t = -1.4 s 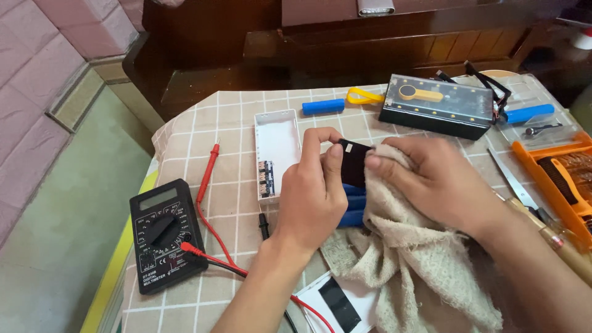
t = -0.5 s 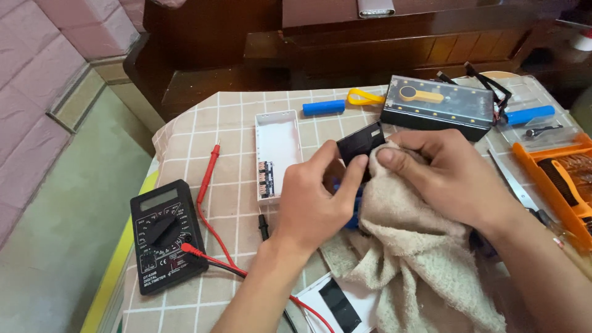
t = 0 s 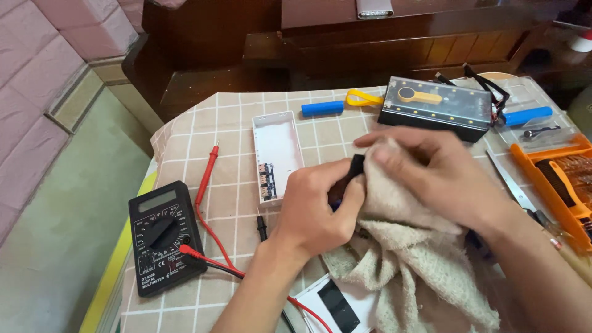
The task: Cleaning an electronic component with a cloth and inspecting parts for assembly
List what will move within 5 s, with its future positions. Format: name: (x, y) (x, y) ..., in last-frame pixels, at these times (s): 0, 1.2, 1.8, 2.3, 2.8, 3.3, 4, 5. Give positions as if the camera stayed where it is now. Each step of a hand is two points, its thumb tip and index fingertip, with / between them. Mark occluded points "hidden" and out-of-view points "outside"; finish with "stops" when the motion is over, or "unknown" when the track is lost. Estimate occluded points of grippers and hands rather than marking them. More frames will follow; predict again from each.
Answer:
flat black rectangular component: (353, 170) (350, 160) (351, 146) (354, 171) (356, 170) stops
left hand: (360, 178)/(344, 198) (344, 150)/(341, 139) (356, 157)/(344, 138) (342, 159)/(366, 147) (350, 157)/(350, 129) (344, 157)/(363, 151) (340, 155)/(361, 143) (348, 157)/(364, 139)
right hand: (380, 149)/(358, 149) (377, 149)/(383, 171) (374, 153)/(371, 160) (369, 157)/(362, 137) (369, 164)/(361, 138) (379, 145)/(376, 132) (371, 156)/(370, 143) (377, 156)/(381, 128)

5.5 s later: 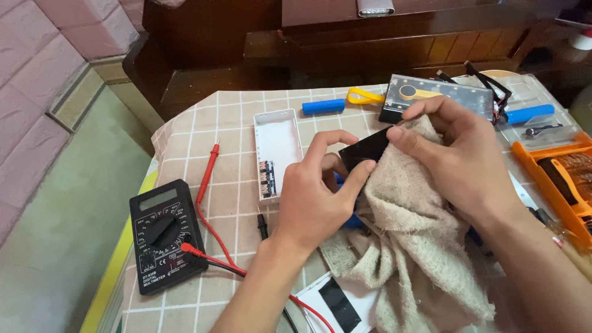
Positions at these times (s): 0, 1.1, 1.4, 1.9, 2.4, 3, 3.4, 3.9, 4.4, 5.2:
flat black rectangular component: (367, 151) (364, 159) (361, 156) (345, 146) (224, 143) (252, 158) stops
beige cloth: (413, 229) (413, 239) (410, 243) (407, 238) (444, 264) (440, 264) (442, 266) (434, 263) (441, 264) (427, 257)
blue cylindrical battery: hidden hidden hidden (342, 177) (342, 177) (342, 177) (356, 167) (341, 135) (339, 100) (355, 113)
blue cylindrical battery: hidden hidden hidden (343, 191) (343, 191) (343, 191) (359, 182) (347, 143) (346, 111) (371, 119)
blue cylindrical battery: hidden hidden hidden (347, 206) (347, 206) (347, 206) (361, 195) (353, 153) (352, 122) (378, 129)
blue cylindrical battery: hidden hidden hidden (352, 221) (352, 221) (352, 221) (367, 210) (360, 163) (357, 135) (378, 146)
left hand: (371, 164)/(353, 147) (358, 162)/(368, 147) (360, 163)/(373, 150) (332, 134)/(346, 119) (216, 132)/(218, 128) (249, 136)/(242, 124) (371, 218)/(374, 165) (363, 169)/(358, 122) (352, 143)/(354, 101) (316, 276)/(312, 261)
right hand: (389, 133)/(403, 123) (391, 138)/(367, 126) (373, 173)/(360, 131) (386, 139)/(390, 157) (434, 223)/(434, 231) (399, 239)/(416, 256) (394, 247)/(412, 260) (389, 248)/(406, 260) (392, 245)/(413, 261) (375, 184)/(353, 184)

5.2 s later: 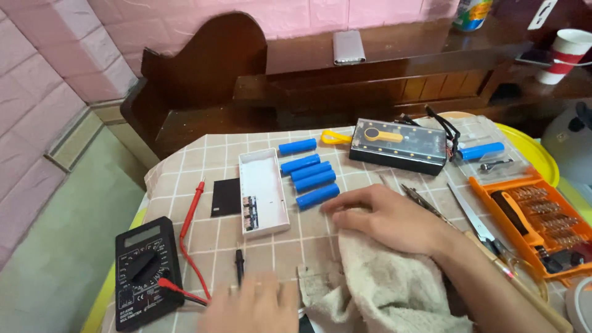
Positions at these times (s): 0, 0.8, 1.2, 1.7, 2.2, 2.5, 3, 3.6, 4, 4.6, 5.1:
beige cloth: (384, 285) (378, 277) (386, 281) (393, 260) (388, 266) (394, 277) (387, 272) (376, 276) (371, 262) stops
white lid with black pads: hidden (241, 255) (319, 224) (337, 206) (344, 205) (350, 194) (330, 191) stops
white plastic power bank case: (263, 192) (263, 192) (263, 192) (263, 192) (263, 192) (263, 192) (260, 181) (263, 224) (257, 233) (270, 227) (332, 142)
left hand: (287, 307)/(285, 292) (212, 287)/(203, 227) (322, 282)/(274, 237) (338, 255)/(310, 215) (316, 249)/(320, 233) (332, 236)/(325, 225) (326, 221)/(294, 199) (301, 270)/(297, 230) (294, 278)/(273, 241) (276, 264)/(275, 243) (305, 186)/(326, 171)
right hand: (336, 217)/(320, 216) (360, 227)/(323, 196) (367, 256)/(357, 248) (362, 181)/(366, 169) (361, 191)/(359, 193) (347, 241)/(358, 262) (342, 225)/(332, 235) (337, 226)/(327, 232) (344, 218)/(348, 226) (336, 212)/(334, 219) (378, 152)/(355, 171)

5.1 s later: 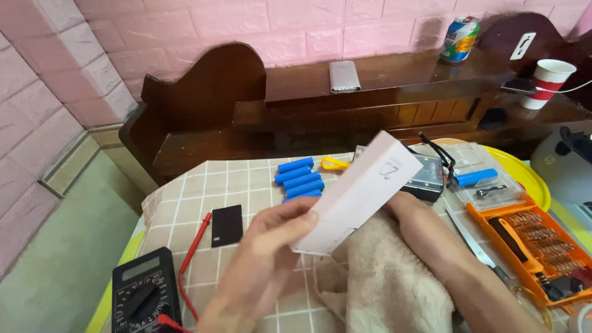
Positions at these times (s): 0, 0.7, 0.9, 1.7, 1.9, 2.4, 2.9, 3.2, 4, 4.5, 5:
white plastic power bank case: (356, 196) (356, 240) (340, 261) (297, 258) (286, 249) (308, 257) (320, 267) (322, 269) (323, 272) (323, 269) (303, 263)
small USB circuit board: hidden (334, 269) (318, 300) (286, 296) (289, 287) (291, 297) (304, 302) (304, 305) (305, 308) (305, 306) (294, 295)
left hand: (310, 216)/(328, 199) (315, 187)/(336, 178) (306, 190)/(358, 186) (248, 192)/(309, 192) (230, 196)/(290, 181) (276, 190)/(328, 209) (293, 193)/(350, 221) (300, 195)/(350, 218) (300, 198)/(347, 224) (300, 197)/(343, 220) (266, 192)/(328, 224)
right hand: (380, 181)/(356, 197) (363, 192)/(368, 202) (343, 224)/(336, 233) (328, 257)/(341, 272) (321, 268)/(320, 222) (298, 301)/(297, 280) (305, 303)/(312, 282) (308, 304)/(312, 282) (310, 291)/(315, 289) (315, 288)/(318, 290) (303, 332)/(326, 309)

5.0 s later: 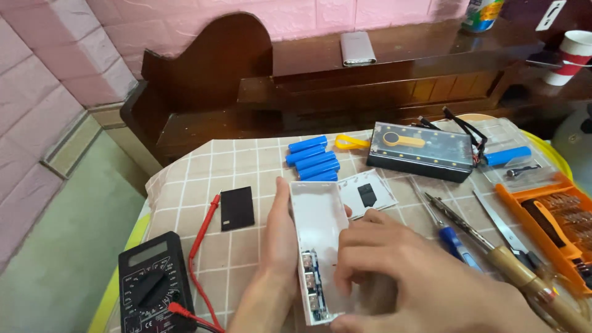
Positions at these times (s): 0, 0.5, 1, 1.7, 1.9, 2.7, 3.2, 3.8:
small USB circuit board: (314, 284) (313, 279) (310, 279) (311, 277) (309, 276) (308, 273) (309, 273) (312, 274)
left hand: (281, 175)/(348, 208) (260, 178)/(336, 199) (264, 179)/(337, 201) (269, 175)/(337, 202) (268, 175)/(337, 203) (267, 177)/(335, 199) (267, 179)/(336, 200) (269, 177)/(340, 203)
right hand: (329, 327)/(354, 301) (320, 322)/(340, 305) (319, 317)/(347, 312) (329, 319)/(348, 313) (323, 311)/(348, 309) (321, 308)/(343, 309) (322, 306)/(348, 303) (331, 311)/(350, 308)

